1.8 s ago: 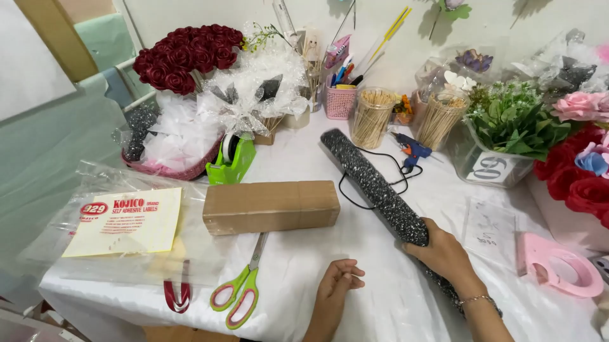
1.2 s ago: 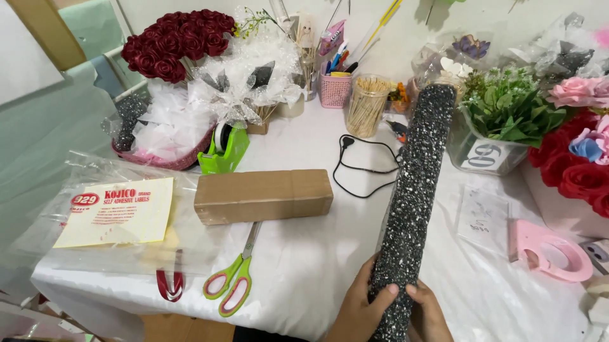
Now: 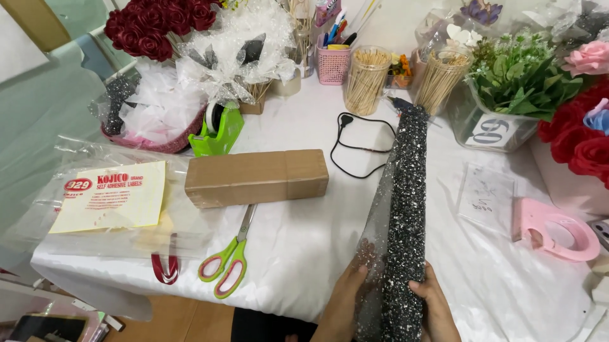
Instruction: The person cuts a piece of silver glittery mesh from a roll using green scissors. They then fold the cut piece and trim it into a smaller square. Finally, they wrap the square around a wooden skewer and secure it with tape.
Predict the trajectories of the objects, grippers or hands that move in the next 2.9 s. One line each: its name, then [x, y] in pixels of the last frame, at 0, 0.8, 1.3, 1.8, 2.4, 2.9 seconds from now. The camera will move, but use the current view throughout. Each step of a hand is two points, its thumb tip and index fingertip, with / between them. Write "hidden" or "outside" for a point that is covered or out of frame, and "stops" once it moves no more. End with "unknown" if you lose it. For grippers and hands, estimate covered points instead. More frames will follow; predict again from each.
roll of black and silver glitter mesh: [406, 233] [416, 236] [435, 229] [438, 226] stops
green-handled scissors: [235, 248] [235, 248] [235, 248] [235, 248] [241, 253] [299, 309]
left hand: [366, 263]/[374, 248] [339, 246]/[350, 228] [350, 252]/[351, 232] [319, 271]/[324, 251] [249, 284]/[231, 241] outside/[295, 311]
right hand: [410, 280]/[426, 263] [423, 280]/[437, 251] [456, 262]/[454, 237] [448, 245]/[463, 219] outside/[405, 311] unknown

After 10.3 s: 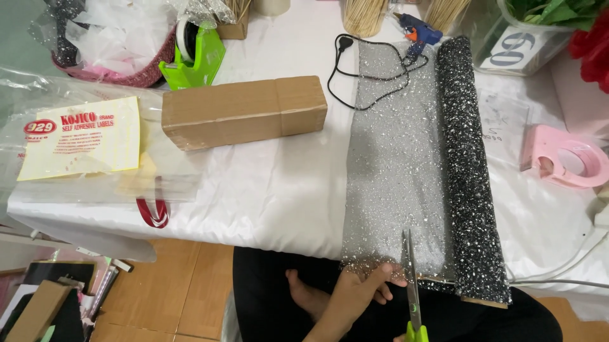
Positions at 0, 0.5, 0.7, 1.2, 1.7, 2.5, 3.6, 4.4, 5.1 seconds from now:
green-handled scissors: hidden [419, 296] [418, 289] [419, 288] [420, 287] [423, 254] [421, 245] [421, 216] [419, 218]
left hand: [388, 264]/[400, 272] [383, 256]/[394, 285] [384, 257]/[394, 289] [383, 258]/[394, 288] [380, 258]/[390, 281] [386, 259]/[394, 280] [385, 261]/[387, 278] [389, 263]/[392, 256] [386, 262]/[393, 264]

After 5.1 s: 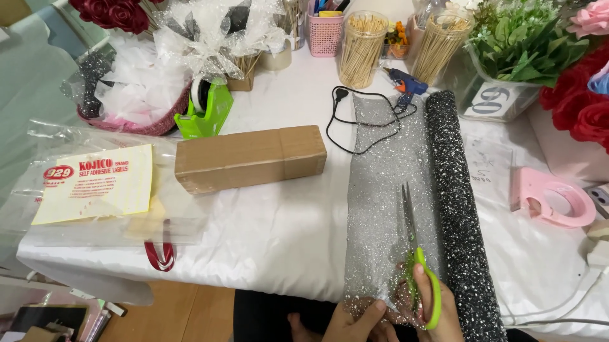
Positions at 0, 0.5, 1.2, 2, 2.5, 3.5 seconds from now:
green-handled scissors: [417, 256] [420, 232] [414, 229] [416, 215] [416, 212] [409, 200]
left hand: [387, 301]/[394, 303] [389, 298]/[397, 325] [387, 301]/[394, 308] [384, 299]/[386, 324] stops
right hand: [414, 267]/[405, 280] [425, 236]/[414, 229] [412, 233]/[410, 229] [414, 219]/[418, 218] [414, 213]/[405, 222] [402, 207]/[401, 208]

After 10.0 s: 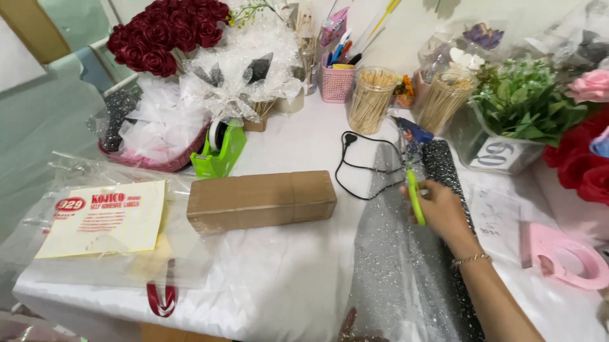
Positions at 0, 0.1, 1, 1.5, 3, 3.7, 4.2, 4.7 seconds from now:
roll of black and silver glitter mesh: [462, 252] [462, 252] [462, 252] [462, 252] [371, 202] [336, 204] [133, 180] [123, 209]
green-handled scissors: [411, 181] [410, 189] [363, 292] [288, 289] [255, 293] stops
strip of silver glitter mesh: hidden [374, 243] [383, 262] stops
right hand: [401, 190]/[408, 193] [404, 201]/[407, 202] [366, 326]/[370, 290] [403, 309]/[397, 282] [385, 333]/[400, 272] [387, 320]/[377, 290] [398, 340]/[380, 324] [404, 327]/[388, 317]

